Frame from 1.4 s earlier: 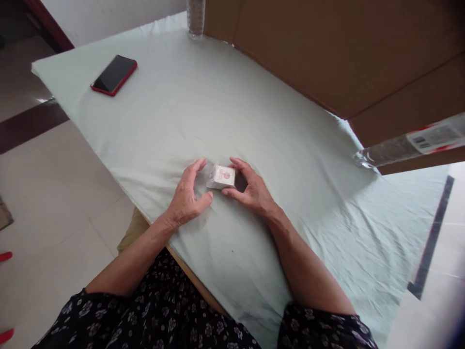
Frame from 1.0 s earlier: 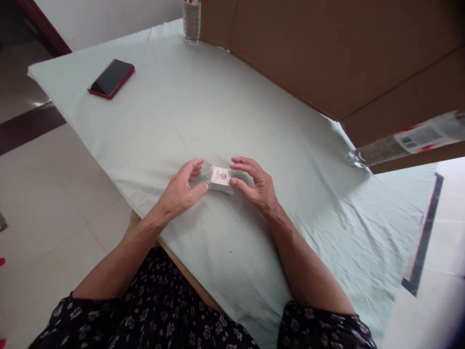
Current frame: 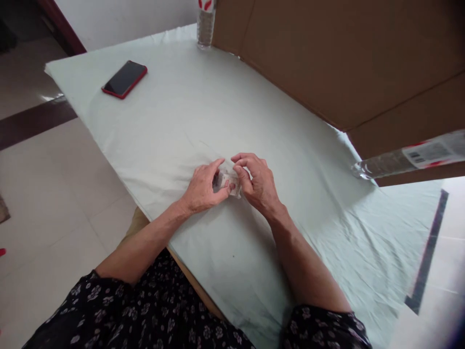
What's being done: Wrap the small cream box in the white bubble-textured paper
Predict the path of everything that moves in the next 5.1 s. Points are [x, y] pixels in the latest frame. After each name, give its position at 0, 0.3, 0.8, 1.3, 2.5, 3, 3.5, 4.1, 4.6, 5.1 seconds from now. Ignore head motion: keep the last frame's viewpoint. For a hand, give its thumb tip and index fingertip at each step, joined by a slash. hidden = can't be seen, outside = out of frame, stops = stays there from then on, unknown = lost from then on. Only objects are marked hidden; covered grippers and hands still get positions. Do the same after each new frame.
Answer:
small cream box: [229, 182] [234, 191] [229, 206] [228, 198] [230, 179] [230, 179] [230, 179] [230, 179] [278, 174] [290, 187]
white bubble-textured paper: [229, 179] [234, 186] [238, 188] [234, 179] [231, 171] [233, 171] [233, 164] [226, 179] [223, 176] [223, 176]
left hand: [230, 187]/[226, 160] [225, 196]/[233, 162] [230, 187]/[232, 181] [221, 176]/[227, 164] [202, 162]/[199, 154] [220, 163]/[220, 161] [208, 154]/[209, 143] [206, 187]/[204, 178] [211, 204]/[211, 178] [215, 203]/[211, 174]
right hand: [237, 165]/[234, 170] [256, 151]/[250, 159] [282, 141]/[273, 146] [240, 173]/[245, 182] [253, 163]/[256, 157] [242, 159]/[239, 150] [258, 152]/[258, 143] [232, 204]/[226, 201] [272, 182]/[277, 166] [228, 198]/[230, 177]

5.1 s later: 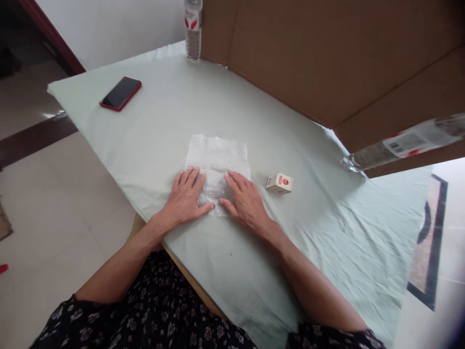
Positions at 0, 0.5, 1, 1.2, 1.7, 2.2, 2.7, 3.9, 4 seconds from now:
small cream box: [280, 183] [280, 183] [277, 183] [253, 177] [216, 178] [217, 178] [217, 178] [217, 186] [217, 186]
left hand: [210, 204]/[205, 176] [205, 197]/[208, 199] [200, 198]/[204, 197] [195, 195]/[200, 193] [194, 195]/[200, 193] [196, 213]/[205, 200] [205, 200]/[208, 203] [212, 178]/[212, 183] [211, 179]/[212, 183]
right hand: [222, 198]/[223, 178] [219, 198]/[219, 179] [273, 187]/[277, 174] [250, 185]/[253, 167] [219, 186]/[215, 168] [218, 187]/[214, 170] [217, 187]/[213, 168] [222, 179]/[226, 183] [222, 180]/[225, 183]

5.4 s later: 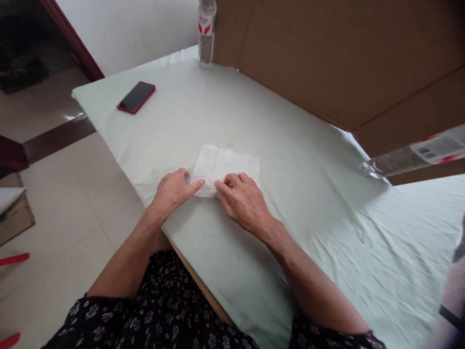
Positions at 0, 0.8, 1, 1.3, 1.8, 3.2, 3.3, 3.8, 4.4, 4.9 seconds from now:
white bubble-textured paper: [226, 172] [227, 170] [228, 170] [230, 169] [235, 171] [236, 176] stops
left hand: [201, 180]/[189, 177] [207, 182]/[201, 184] [204, 181]/[198, 184] [214, 178]/[208, 180] [212, 183]/[220, 182] [221, 190]/[226, 191] stops
right hand: [222, 191]/[218, 189] [221, 191]/[218, 190] [222, 191]/[218, 190] [221, 190]/[217, 190] [233, 194]/[220, 193] [247, 188]/[263, 173] [245, 186]/[265, 170] [255, 188]/[266, 178] [245, 189]/[263, 176] [243, 188]/[246, 197]

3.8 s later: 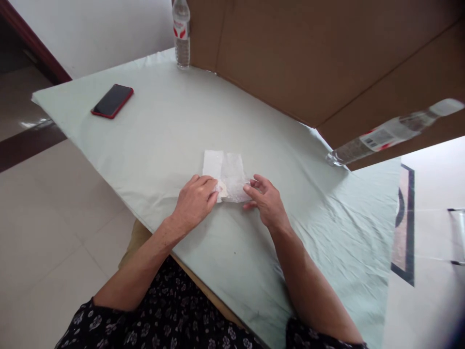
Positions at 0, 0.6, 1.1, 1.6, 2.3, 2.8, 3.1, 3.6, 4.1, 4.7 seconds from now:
white bubble-textured paper: [225, 176] [227, 176] [225, 177] [225, 175] [219, 170] [218, 170] [219, 173] [217, 171] stops
left hand: [213, 190]/[217, 188] [213, 190]/[217, 189] [213, 189]/[217, 189] [215, 190]/[218, 190] [214, 191]/[220, 175] [217, 190]/[218, 175] [215, 191]/[219, 175] [216, 191]/[225, 177] [215, 191]/[225, 182] [215, 190]/[225, 181]
right hand: [244, 186]/[252, 175] [235, 187]/[250, 173] [233, 187]/[236, 194] [230, 183]/[235, 170] [223, 191]/[222, 165] [227, 190]/[215, 167] [235, 174]/[232, 167] [221, 173]/[220, 176] [221, 166]/[224, 164] [216, 166]/[220, 169]

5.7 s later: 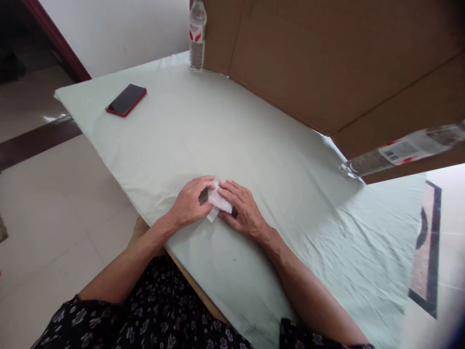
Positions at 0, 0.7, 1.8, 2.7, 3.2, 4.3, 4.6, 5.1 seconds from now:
small cream box: hidden [224, 192] [224, 188] [225, 190] [223, 189] [225, 184] stops
white bubble-textured paper: [219, 200] [225, 187] [225, 181] [225, 183] [224, 182] stops
left hand: [207, 200]/[214, 189] [225, 181]/[223, 182] [224, 191]/[223, 163] [227, 191]/[222, 162] [226, 187]/[220, 161] [223, 180]/[221, 161] [219, 175]/[222, 162] [209, 168]/[213, 157]
right hand: [220, 210]/[214, 190] [229, 184]/[223, 178] [226, 189]/[223, 177] [231, 186]/[233, 165] [227, 186]/[234, 167] [229, 173]/[227, 170] [226, 181]/[220, 181] [251, 161]/[250, 159]

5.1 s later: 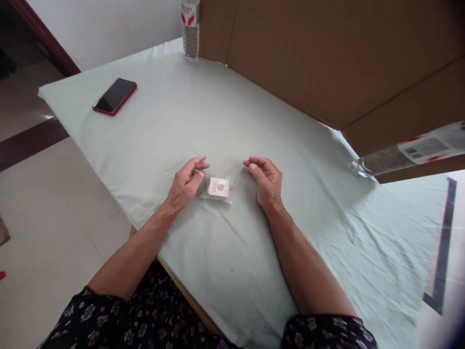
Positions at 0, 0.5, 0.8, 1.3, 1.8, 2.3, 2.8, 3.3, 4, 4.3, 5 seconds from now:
small cream box: [219, 188] [219, 188] [219, 188] [219, 188] [218, 187] [218, 187] [222, 195] [216, 216] [218, 204] [222, 202] [218, 191]
white bubble-textured paper: [218, 189] [218, 189] [218, 189] [218, 189] [218, 188] [217, 187] [223, 192] [228, 198] [222, 186] [224, 185] [226, 176]
left hand: [204, 172]/[208, 158] [199, 179]/[206, 165] [176, 189]/[169, 171] [165, 192]/[160, 178] [211, 186]/[209, 163] [215, 193]/[216, 168] [221, 206]/[226, 166] [222, 198]/[221, 198] [213, 183]/[220, 170] [212, 181]/[217, 167] [204, 178]/[202, 181]
right hand: [249, 163]/[249, 159] [245, 169]/[243, 163] [245, 169]/[242, 164] [239, 172]/[236, 170] [220, 188]/[219, 181] [222, 180]/[219, 182] [237, 166]/[235, 171] [253, 154]/[249, 161] [217, 182]/[226, 184] [233, 177]/[234, 184] [243, 168]/[245, 175]

